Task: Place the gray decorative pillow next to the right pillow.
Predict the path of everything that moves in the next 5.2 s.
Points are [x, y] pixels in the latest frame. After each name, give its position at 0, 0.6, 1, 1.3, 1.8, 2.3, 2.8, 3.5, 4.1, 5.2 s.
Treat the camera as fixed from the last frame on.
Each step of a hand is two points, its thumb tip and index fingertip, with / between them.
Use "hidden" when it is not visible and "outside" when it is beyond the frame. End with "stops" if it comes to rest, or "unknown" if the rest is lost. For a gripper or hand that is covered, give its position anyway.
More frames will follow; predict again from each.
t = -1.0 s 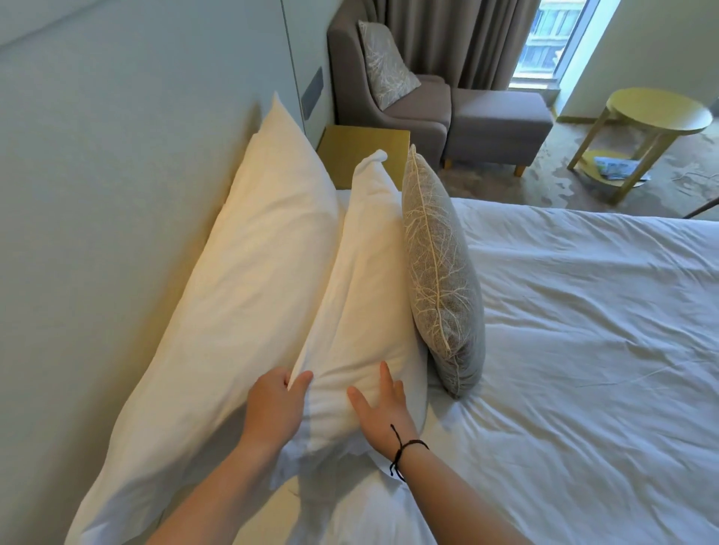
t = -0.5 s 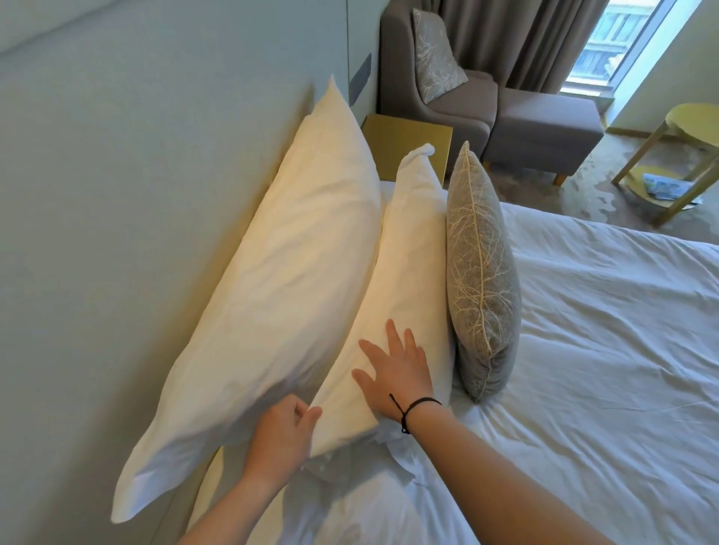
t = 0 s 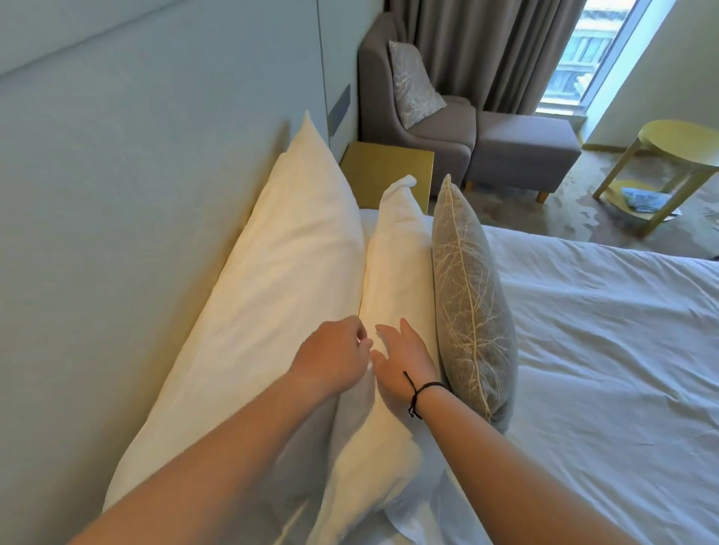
smaller white pillow: [395, 337] [395, 323] [396, 321] [392, 318] [392, 327] [381, 330] [371, 333] stops
gray branch-patterned decorative pillow: [474, 309] [474, 309] [474, 309] [474, 309] [474, 309] [474, 309] [454, 310] [451, 306] [446, 333] [423, 309]
left hand: [370, 335]/[365, 338] [406, 209]/[403, 196] [404, 197]/[405, 192] [372, 180]/[370, 174] [381, 264]/[379, 242] [359, 266]/[367, 256] [466, 310]/[416, 300] [535, 346]/[467, 298] [432, 362]/[440, 345] [424, 382]/[401, 346]
right hand: [374, 349]/[378, 323] [394, 292]/[384, 272] [392, 307]/[379, 285] [391, 305]/[378, 287] [389, 323]/[382, 302] [394, 337]/[395, 303] [502, 314]/[506, 313] [506, 314]/[503, 306] [481, 326]/[486, 312] [455, 328]/[464, 319]

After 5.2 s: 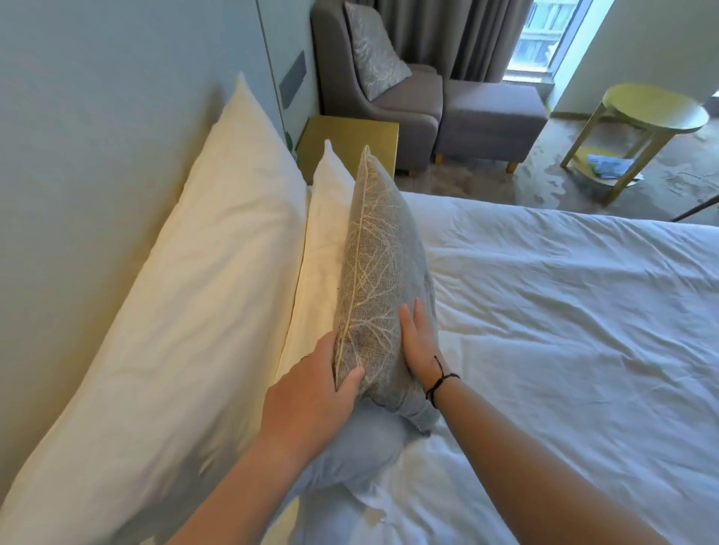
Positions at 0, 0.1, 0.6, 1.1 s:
smaller white pillow: [320, 315] [320, 315] [321, 326] [325, 338]
gray branch-patterned decorative pillow: [382, 287] [384, 288] [390, 298] [387, 305]
left hand: [361, 362]/[339, 325] [358, 371]/[340, 351] [305, 431]/[297, 441] [226, 543]/outside
right hand: [403, 303]/[416, 294] [384, 313]/[410, 298] [322, 356]/[393, 312] [340, 379]/[382, 323]

